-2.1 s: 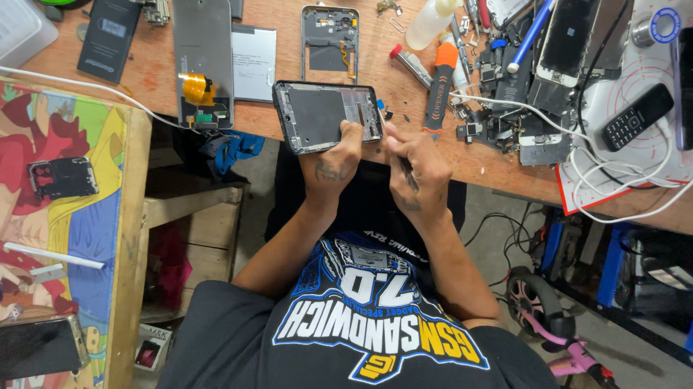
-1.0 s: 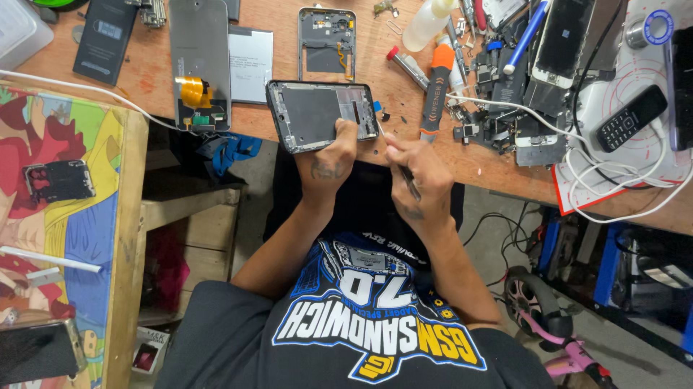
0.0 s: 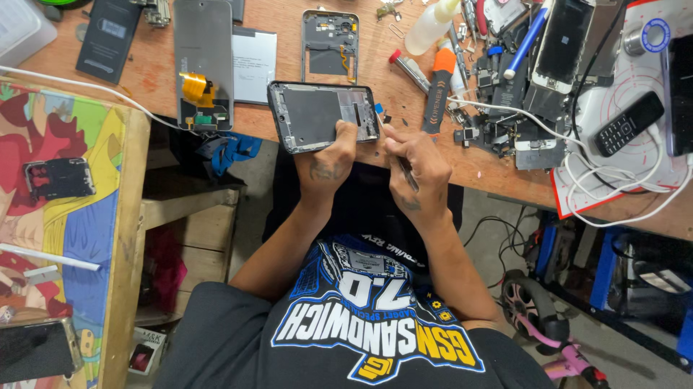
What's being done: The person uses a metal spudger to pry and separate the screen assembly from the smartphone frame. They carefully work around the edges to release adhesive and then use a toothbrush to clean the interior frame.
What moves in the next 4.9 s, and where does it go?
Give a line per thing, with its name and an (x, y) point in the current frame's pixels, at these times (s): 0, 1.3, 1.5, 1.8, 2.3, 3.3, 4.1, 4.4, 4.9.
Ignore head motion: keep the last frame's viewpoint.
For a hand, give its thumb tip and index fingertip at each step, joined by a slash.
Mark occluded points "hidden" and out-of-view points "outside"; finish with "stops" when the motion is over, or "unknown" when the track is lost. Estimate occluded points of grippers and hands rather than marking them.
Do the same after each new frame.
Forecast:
black smartphone midframe: (323, 115) (318, 117) (319, 118) (321, 114) (319, 99) (318, 126) stops
metal tweezers: (400, 158) (395, 143) (395, 128) (402, 140) (409, 150) (429, 134) (417, 142) (427, 142) (423, 143)
left hand: (338, 123)/(338, 129) (334, 124)/(335, 128) (339, 126)/(340, 128) (336, 128)/(336, 127) (327, 106)/(330, 111) (338, 127)/(331, 122) (347, 122)/(339, 109) (333, 117)/(331, 117) (335, 119)/(332, 115)
right hand: (387, 142)/(393, 143) (383, 127)/(391, 127) (383, 114)/(391, 116) (391, 125)/(398, 132) (398, 136)/(402, 140) (393, 138)/(406, 131) (394, 139)/(398, 139) (397, 140)/(409, 136) (392, 148)/(402, 140)

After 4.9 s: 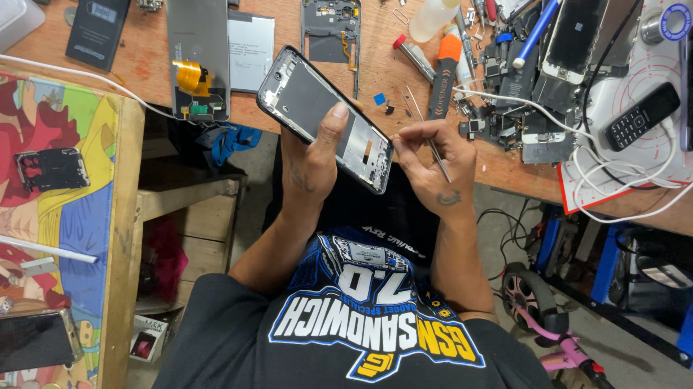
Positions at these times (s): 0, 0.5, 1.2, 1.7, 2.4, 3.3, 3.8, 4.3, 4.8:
black smartphone midframe: (325, 117) (337, 119) (337, 127) (353, 136) (351, 100) (351, 89) stops
metal tweezers: (429, 136) (419, 144) (438, 146) (440, 153) (431, 158) (416, 181) stops
left hand: (338, 110)/(335, 105) (336, 118)/(338, 93) (345, 123)/(304, 84) (348, 125)/(354, 107) (359, 116)/(352, 96) (359, 104)/(349, 85) stops
right hand: (396, 141)/(406, 132) (397, 150)/(405, 144) (407, 148)/(418, 143) (428, 155)/(426, 131) (443, 163)/(428, 136) (419, 173)/(408, 169) stops

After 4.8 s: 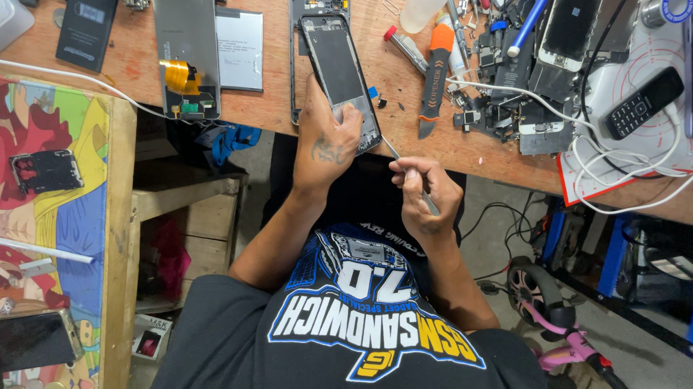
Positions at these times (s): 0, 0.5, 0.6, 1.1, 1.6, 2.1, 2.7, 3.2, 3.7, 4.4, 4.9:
metal tweezers: (410, 175) (406, 170) (408, 176) (407, 178) (405, 173) (406, 175) (403, 165) (406, 172) (403, 163) (396, 140) (390, 114)
left hand: (349, 103)/(338, 85) (351, 102)/(339, 81) (350, 101)/(340, 76) (349, 102)/(338, 74) (350, 104)/(328, 58) (351, 101)/(323, 53) (351, 102)/(323, 57) (351, 101)/(327, 58) (348, 105)/(321, 62) (349, 106)/(327, 70) (351, 102)/(323, 65)
right hand: (414, 166)/(403, 162) (409, 161)/(399, 158) (411, 167)/(400, 163) (411, 169)/(398, 166) (409, 166)/(400, 162) (409, 167)/(399, 163) (408, 158)/(397, 152) (410, 163)/(399, 159) (408, 154)/(395, 149) (398, 134)/(386, 126) (391, 107)/(381, 98)

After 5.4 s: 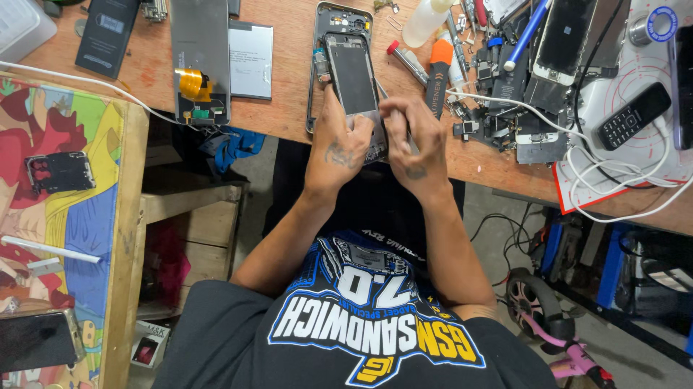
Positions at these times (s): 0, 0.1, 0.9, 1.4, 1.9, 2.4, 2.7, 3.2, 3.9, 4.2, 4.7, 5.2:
black smartphone midframe: (356, 97) (356, 98) (360, 100) (361, 100) (361, 99) (361, 99) (355, 95) (349, 91) (346, 96) (353, 91) (362, 81) (385, 75)
metal tweezers: (398, 117) (402, 134) (396, 98) (395, 89) (399, 96) (397, 96) (400, 112) (392, 108) (414, 97) (406, 98) (401, 98) hidden
left hand: (360, 117)/(337, 77) (361, 112)/(343, 75) (366, 116)/(355, 89) (365, 116)/(354, 85) (364, 115)/(356, 89) (364, 117)/(353, 87) (359, 112)/(341, 72) (356, 108)/(325, 66) (353, 113)/(346, 81) (360, 112)/(353, 85) (360, 108)/(374, 105) (328, 101)/(342, 91)
right hand: (395, 114)/(387, 105) (401, 130)/(389, 123) (397, 94)/(385, 87) (395, 80)/(384, 75) (398, 86)/(385, 83) (395, 88)/(385, 85) (398, 102)/(386, 99) (390, 101)/(381, 96) (383, 108)/(394, 90) (370, 121)/(386, 96) (358, 150)/(381, 104) (406, 126)/(389, 105)

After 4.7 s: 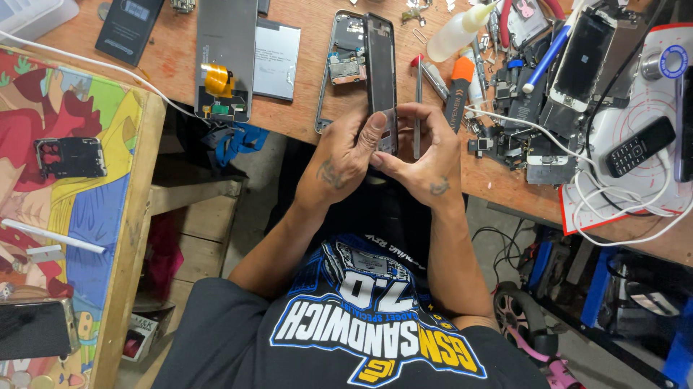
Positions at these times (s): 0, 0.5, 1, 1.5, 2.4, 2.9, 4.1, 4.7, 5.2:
black smartphone midframe: (382, 86) (405, 82) (415, 84) (423, 90) (421, 90) (421, 90) (397, 85) (353, 95) (366, 118)
metal tweezers: (418, 106) hidden hidden hidden hidden hidden (422, 115) (429, 124) (425, 120)
gray phone housing with circuit board: (345, 70) (345, 70) (345, 70) (349, 71) (303, 50) (298, 63) stops
left hand: (381, 113)/(391, 110) (345, 104)/(359, 95) (354, 103)/(358, 83) (382, 119)/(358, 61) (322, 101)/(314, 57) (363, 93)/(359, 83) (392, 127)/(382, 110) (355, 108)/(361, 99) (366, 132)/(373, 115)
right hand: (372, 154)/(397, 110) (422, 134)/(404, 112) (447, 135)/(412, 97) (453, 144)/(418, 107) (445, 145)/(414, 109) (444, 146)/(414, 111) (388, 152)/(406, 111) (404, 153)/(413, 129) (397, 137)/(411, 122)

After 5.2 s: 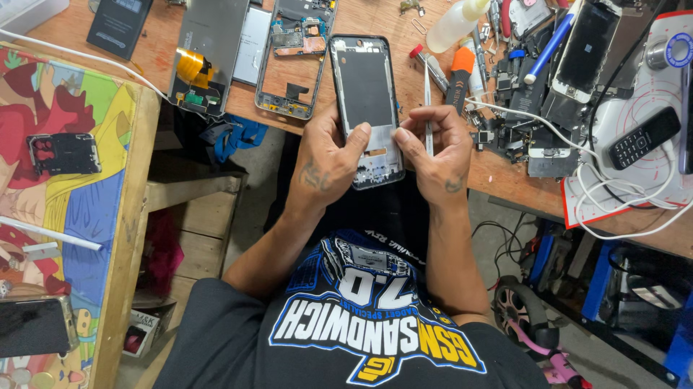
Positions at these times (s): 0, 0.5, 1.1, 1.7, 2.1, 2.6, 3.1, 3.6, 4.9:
black smartphone midframe: (367, 111) (359, 113) (364, 95) (356, 73) stops
metal tweezers: (428, 113) (444, 118) (399, 130) (414, 132) (395, 143) (394, 145) (396, 149) (393, 159) (390, 155)
left hand: (367, 126)/(374, 108) (361, 127)/(362, 113) (375, 147)/(367, 128) (362, 121)/(359, 115) (363, 124)/(357, 108) (363, 123)/(360, 114) stops
right hand: (398, 131)/(413, 116) (403, 160)/(433, 109) (365, 180)/(379, 129) (439, 148)/(414, 115) (394, 147)/(397, 135) (392, 148)/(397, 146) (388, 153)/(396, 147) (386, 160)/(393, 158) (382, 158)/(389, 153)

